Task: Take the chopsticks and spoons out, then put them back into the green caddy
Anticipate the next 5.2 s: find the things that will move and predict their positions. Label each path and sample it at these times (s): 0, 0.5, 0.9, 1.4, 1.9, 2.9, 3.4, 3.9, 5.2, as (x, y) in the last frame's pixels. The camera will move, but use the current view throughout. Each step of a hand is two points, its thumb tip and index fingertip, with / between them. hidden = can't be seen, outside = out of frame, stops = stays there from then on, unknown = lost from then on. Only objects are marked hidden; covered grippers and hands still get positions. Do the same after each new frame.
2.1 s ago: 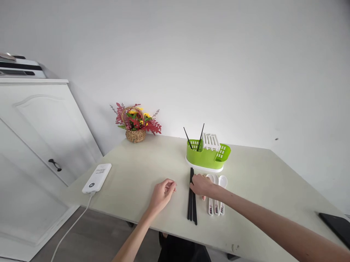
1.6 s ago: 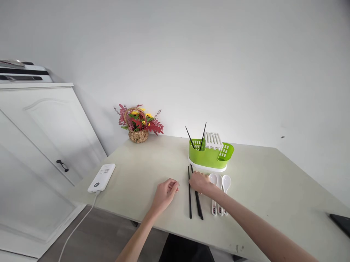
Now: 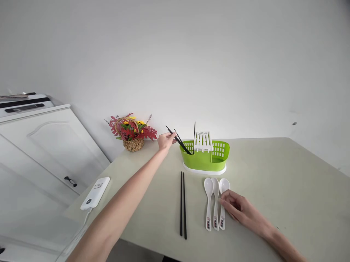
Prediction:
pair of black chopsticks: (179, 141) (187, 140) (191, 140) (191, 140) (191, 140) (191, 140) (191, 140) (191, 140) hidden
pair of black chopsticks: (183, 205) (183, 205) (183, 205) (183, 205) (182, 183) (182, 151) (182, 138) (187, 139) hidden
white plastic spoon: (223, 202) (223, 202) (223, 202) (223, 202) (223, 202) (223, 202) (223, 202) (223, 202) (237, 196)
left hand: (178, 132)/(177, 135) (189, 134)/(187, 135) (186, 136)/(186, 138) (182, 175)/(176, 180) (179, 197)/(183, 193) unknown
right hand: (221, 199)/(222, 206) (221, 199)/(222, 206) (220, 199)/(223, 207) (222, 199)/(224, 206) (221, 202)/(225, 208) (222, 200)/(224, 206) (221, 197)/(223, 204) (222, 198)/(225, 205) (237, 176)/(242, 180)

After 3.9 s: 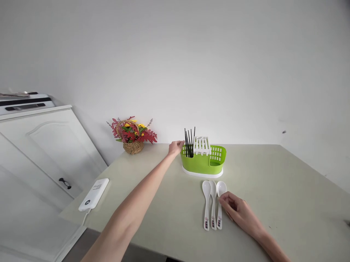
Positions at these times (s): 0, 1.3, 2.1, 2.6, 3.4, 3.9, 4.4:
white plastic spoon: (220, 203) (235, 196) (188, 153) (192, 158) (189, 156) stops
white plastic spoon: (213, 203) (213, 203) (213, 203) (213, 203) (213, 203) (219, 209) (223, 208)
left hand: (185, 141)/(185, 143) (159, 207)/(163, 217) (160, 207)/(162, 219) (160, 207)/(163, 219) stops
right hand: (219, 199)/(222, 207) (233, 178)/(238, 183) (186, 153)/(186, 152) (190, 159)/(189, 157) (222, 203)/(228, 196) (215, 198)/(221, 202) (218, 200)/(226, 214)

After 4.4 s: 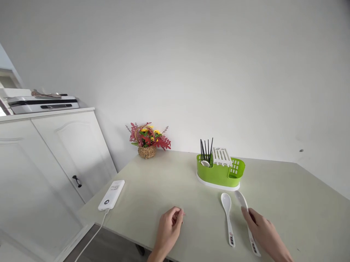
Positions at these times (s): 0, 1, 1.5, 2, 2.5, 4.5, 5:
white plastic spoon: (247, 218) (188, 148) (202, 153) (203, 159) stops
white plastic spoon: (228, 217) (228, 217) (228, 217) (228, 217) (228, 217) (198, 149) (199, 155)
left hand: (184, 209)/(185, 221) (180, 146)/(180, 144) (197, 155)/(204, 152) (202, 162)/(207, 160) (193, 163)/(193, 157) (196, 150)/(199, 149) (195, 158)/(201, 157)
right hand: (240, 209)/(250, 226) (260, 226)/(259, 227) unknown

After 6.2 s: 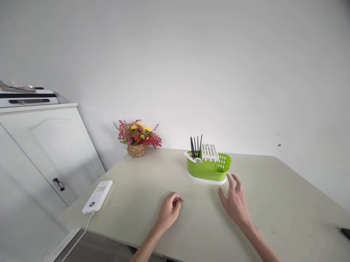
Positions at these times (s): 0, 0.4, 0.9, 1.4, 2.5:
green utensil caddy: (208, 167) (210, 166) (241, 166) (251, 165) (251, 165)
left hand: (179, 202)/(183, 204) (180, 208)/(184, 210) (179, 208)/(184, 211) (178, 208)/(184, 210) (180, 210)/(185, 213)
right hand: (221, 189)/(226, 176) (219, 177)/(224, 169) (251, 175)/(258, 169) (257, 187)/(270, 183) (258, 196)/(260, 189)

